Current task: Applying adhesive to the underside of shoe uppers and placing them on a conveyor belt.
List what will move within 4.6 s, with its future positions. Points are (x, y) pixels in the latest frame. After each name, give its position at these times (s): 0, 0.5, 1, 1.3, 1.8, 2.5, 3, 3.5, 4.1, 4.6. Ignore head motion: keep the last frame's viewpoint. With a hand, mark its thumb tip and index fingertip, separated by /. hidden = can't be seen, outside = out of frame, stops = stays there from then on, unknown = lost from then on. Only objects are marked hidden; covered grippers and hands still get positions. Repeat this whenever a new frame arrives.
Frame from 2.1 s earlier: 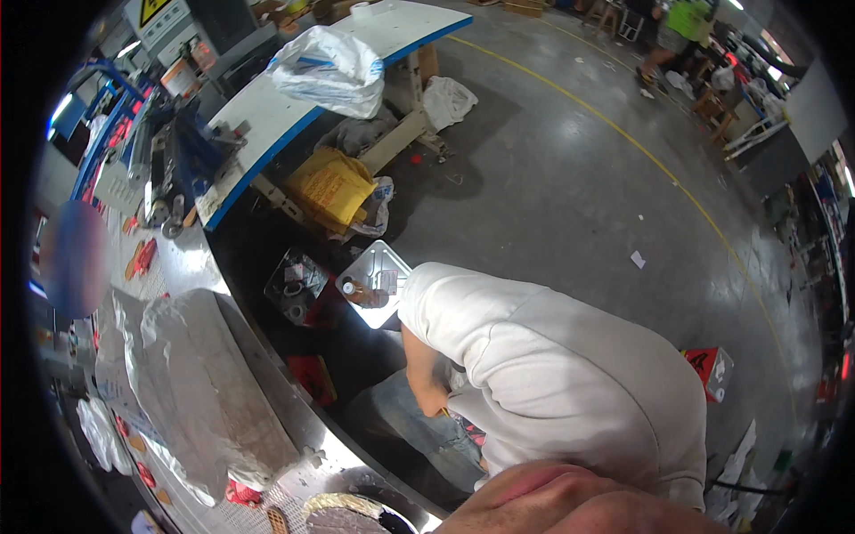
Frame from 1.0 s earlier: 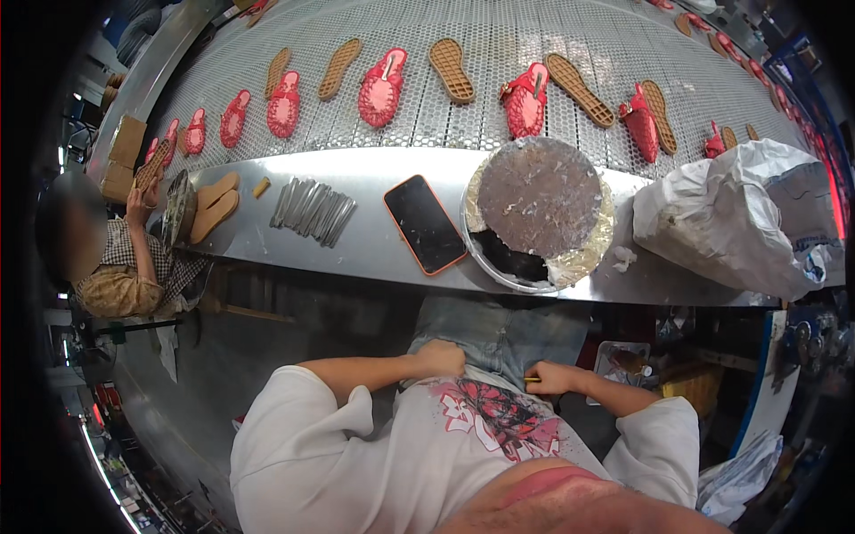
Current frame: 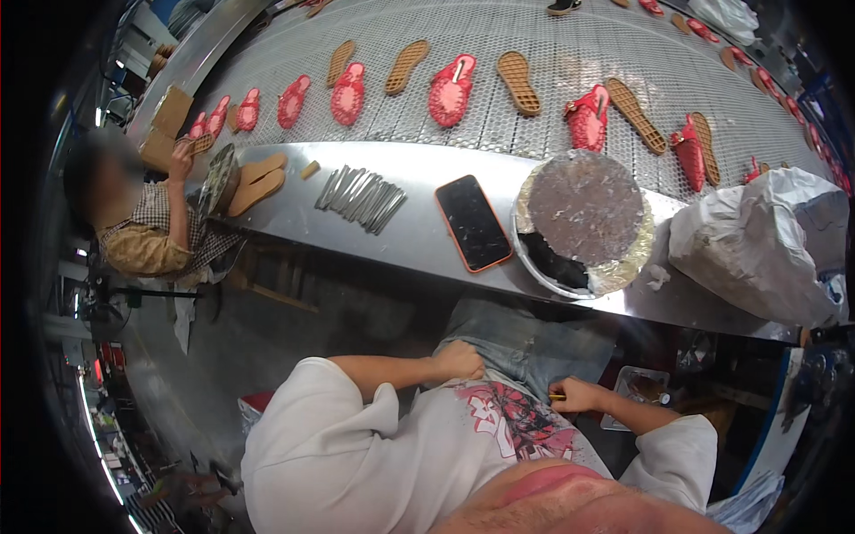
yellow glue brush: (557, 396) (555, 396) (557, 393) (558, 392) (559, 393) (517, 310) (557, 344) (526, 340) (544, 335) (630, 310)
red buckled shoe upper: (347, 95) (347, 95) (347, 95) (347, 95) (349, 104) (499, 249) (550, 288) (503, 282) (497, 285) (426, 213)
left hand: (478, 372)/(468, 371) (476, 371)/(467, 370) (404, 221)/(402, 233) (342, 107)/(331, 115) (347, 104)/(345, 115) (472, 324)/(469, 321) (514, 366)/(505, 271) (463, 281)/(469, 236) (494, 271)/(510, 253) (397, 201)/(430, 190)
right hand: (552, 407)/(557, 402) (551, 406)/(557, 402) (552, 403)/(559, 403) (553, 400)/(560, 403) (554, 402)/(560, 404) (469, 326)/(515, 250) (518, 360)/(532, 276) (473, 356)/(508, 283) (503, 341)/(527, 281) (654, 288)/(625, 301)

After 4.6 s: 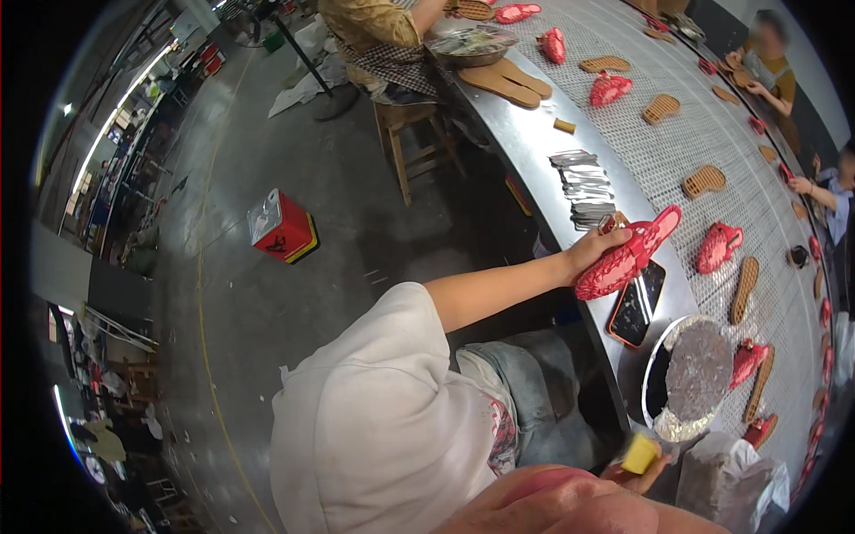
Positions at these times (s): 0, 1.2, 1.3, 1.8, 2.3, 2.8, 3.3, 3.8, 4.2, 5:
yellow glue brush: (640, 454) (665, 384) (675, 385) (659, 370) (598, 394) (630, 356) (713, 387) (619, 410) (663, 397) (672, 291)
red buckled shoe upper: (628, 256) (642, 258) (639, 256) (643, 326) (622, 306) (628, 301) (619, 331) (629, 342) (624, 344) (551, 248)
left hand: (628, 228)/(641, 246) (618, 215)/(635, 241) (616, 213)/(634, 240) (640, 276)/(649, 301) (625, 264)/(626, 289) (630, 243)/(637, 259) (655, 268)/(656, 282) (636, 306)/(631, 323) (626, 305)/(622, 329) (526, 208)/(554, 244)
right hand: (666, 456)/(645, 445) (668, 379)/(668, 377) (686, 378)/(678, 380) (647, 366)/(665, 352) (593, 387)/(604, 367) (630, 353)/(637, 339) (718, 390)/(721, 379) (614, 412)/(622, 394) (654, 392)/(665, 380) (651, 274)/(650, 259)

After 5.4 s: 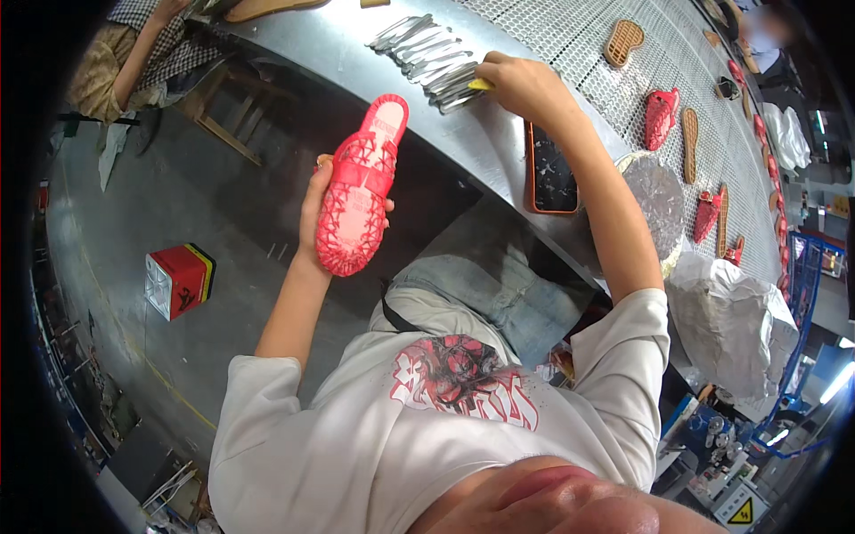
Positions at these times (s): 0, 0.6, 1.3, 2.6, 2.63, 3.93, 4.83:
yellow glue brush: (481, 84) (491, 77) (585, 255) (560, 259) (559, 264) (544, 383) (587, 254)
red buckled shoe upper: (359, 187) (369, 179) (502, 174) (560, 234) (561, 229) (678, 153) (678, 153)
red buckled shoe upper: (565, 16) (565, 16) (565, 16) (565, 16) (565, 16) outside (619, 168)
thin metal shank strip: hidden hidden (555, 194) (573, 189) (575, 188) hidden hidden
left hand: (320, 158)/(375, 159) (325, 150)/(381, 155) (447, 144)/(504, 150) (519, 204)/(541, 198) (514, 201)/(536, 194) outside (590, 188)/(561, 126)
right hand: (489, 82)/(484, 76) (502, 73)/(496, 68) (554, 211)/(572, 222) (564, 247)/(572, 221) (566, 253)/(572, 226) (536, 372)/(536, 367) (549, 242)/(634, 215)

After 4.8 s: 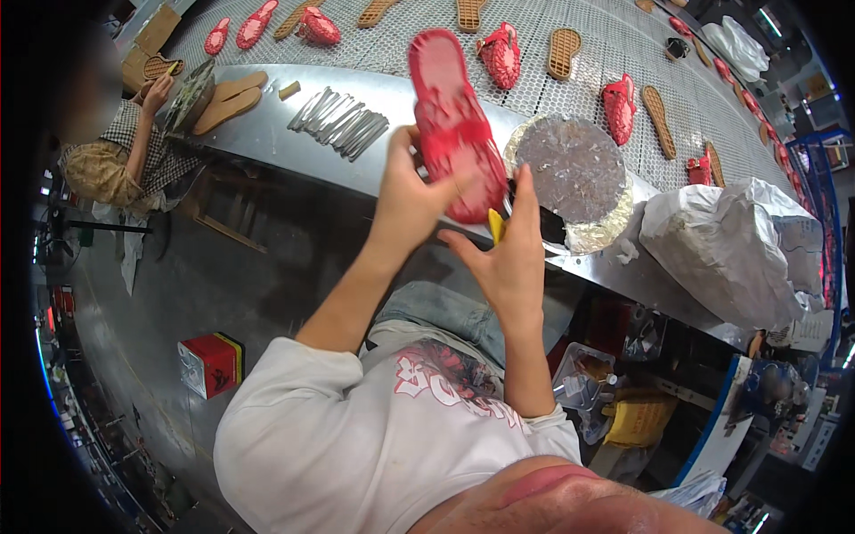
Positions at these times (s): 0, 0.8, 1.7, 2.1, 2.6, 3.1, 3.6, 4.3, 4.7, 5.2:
yellow glue brush: (496, 226) hidden (544, 220) (563, 203) (506, 225) (496, 251) (492, 238) (526, 207) (510, 210) (401, 118)
red buckled shoe upper: (456, 129) (510, 194) (391, 144) (390, 146) (445, 206) (439, 201) (434, 177) (431, 211) (426, 219) (326, 209)
left hand: (474, 165)/(432, 126) (511, 264)/(513, 164) (355, 124)/(413, 127) (363, 125)/(413, 128) (424, 156)/(458, 175) (426, 151)/(463, 171) (408, 131)/(447, 144) (417, 162)/(454, 179) (412, 173)/(448, 191) (292, 190)/(351, 187)
right hand: (457, 228)/(526, 170) (460, 276)/(483, 215) (545, 219)/(548, 213) (579, 194)/(569, 198) (501, 231)/(498, 207) (488, 263)/(481, 245) (486, 239)/(483, 219) (512, 225)/(509, 203) (508, 225)/(497, 199) (408, 112)/(393, 108)

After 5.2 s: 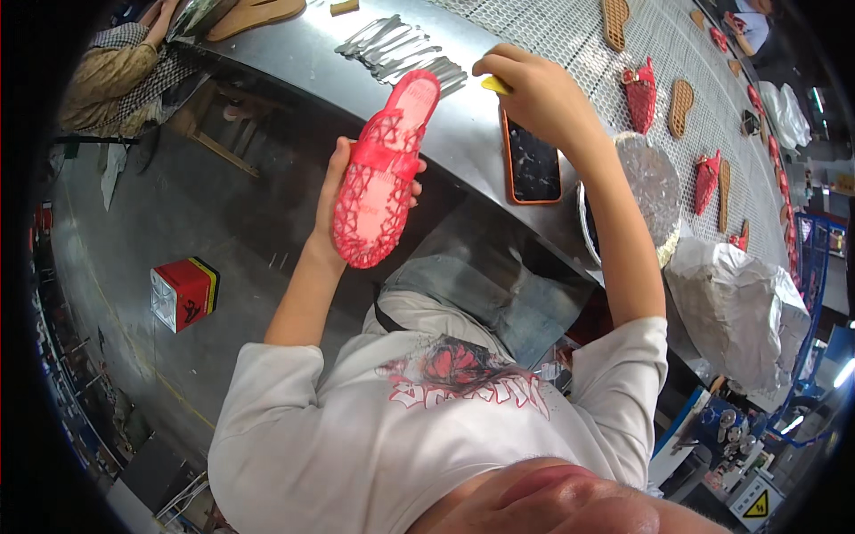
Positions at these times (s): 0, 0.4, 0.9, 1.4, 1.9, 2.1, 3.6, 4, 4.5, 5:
yellow glue brush: (496, 84) (446, 62) (471, 51) (540, 205) (561, 236) (562, 234) (546, 371) (547, 370) (570, 283) (590, 310)
red buckled shoe upper: (383, 171) (334, 166) (327, 156) (461, 172) (521, 207) (527, 216) (688, 111) stops
red buckled shoe upper: hidden outside outside outside outside outside outside outside (565, 193) (615, 250)
thin metal shank strip: hidden hidden (424, 59) (511, 143) (532, 160) (541, 161) hidden hidden hidden hidden
left hand: (339, 135)/(411, 145) (309, 150)/(375, 150) (300, 152)/(372, 139) (404, 153)/(466, 147) (461, 168)/(505, 170) (463, 175)/(506, 177) outside outside (546, 188)/(549, 164) (580, 322)/(598, 235)
right hand: (506, 81)/(490, 70) (454, 55)/(444, 53) (455, 64)/(452, 53) (513, 167)/(530, 172) (527, 218)/(537, 193) (532, 215)/(543, 192) (541, 359)/(542, 356) (542, 360)/(543, 356) (524, 276)/(605, 225) (598, 312)/(603, 240)

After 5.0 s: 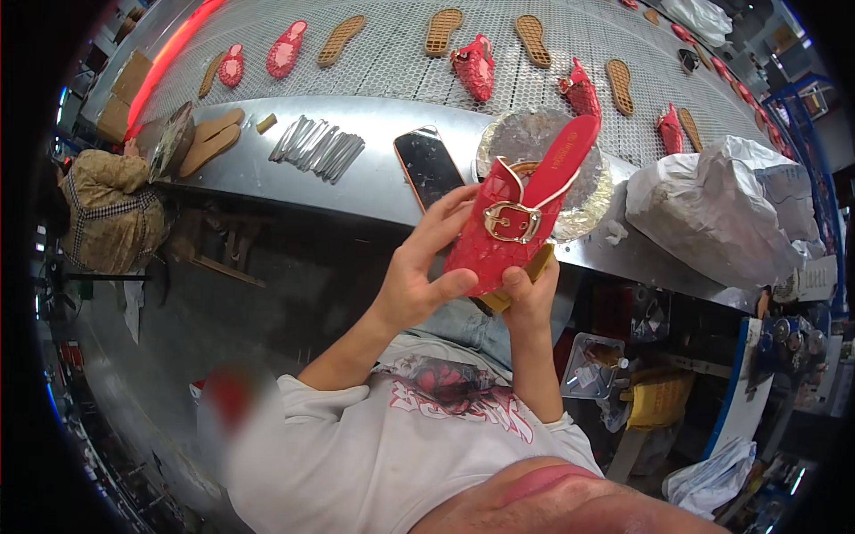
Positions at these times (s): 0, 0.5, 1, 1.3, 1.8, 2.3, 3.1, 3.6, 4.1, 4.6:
yellow glue brush: (521, 278) (530, 267) (593, 305) (609, 229) (567, 209) (553, 204) (540, 199) (558, 191) (492, 222) (381, 123)
red buckled shoe upper: (518, 214) (499, 222) (447, 156) (417, 133) (418, 134) (444, 158) (468, 187) (479, 204) (406, 203) (340, 238)
left hand: (480, 280)/(480, 206) (512, 244)/(504, 184) (425, 153)/(450, 156) (382, 124)/(409, 122) (378, 129)/(415, 123) (406, 140)/(445, 145) (434, 159)/(470, 172) (454, 178)/(478, 192) (375, 196)/(413, 195) (311, 236)/(344, 222)
right hand: (513, 270)/(514, 214) (492, 275)/(513, 218) (622, 271)/(593, 273) (605, 235)/(607, 226) (564, 212)/(564, 209) (564, 203)/(557, 194) (527, 229)/(521, 210) (550, 202)/(543, 188) (494, 227)/(479, 206) (386, 122)/(377, 120)

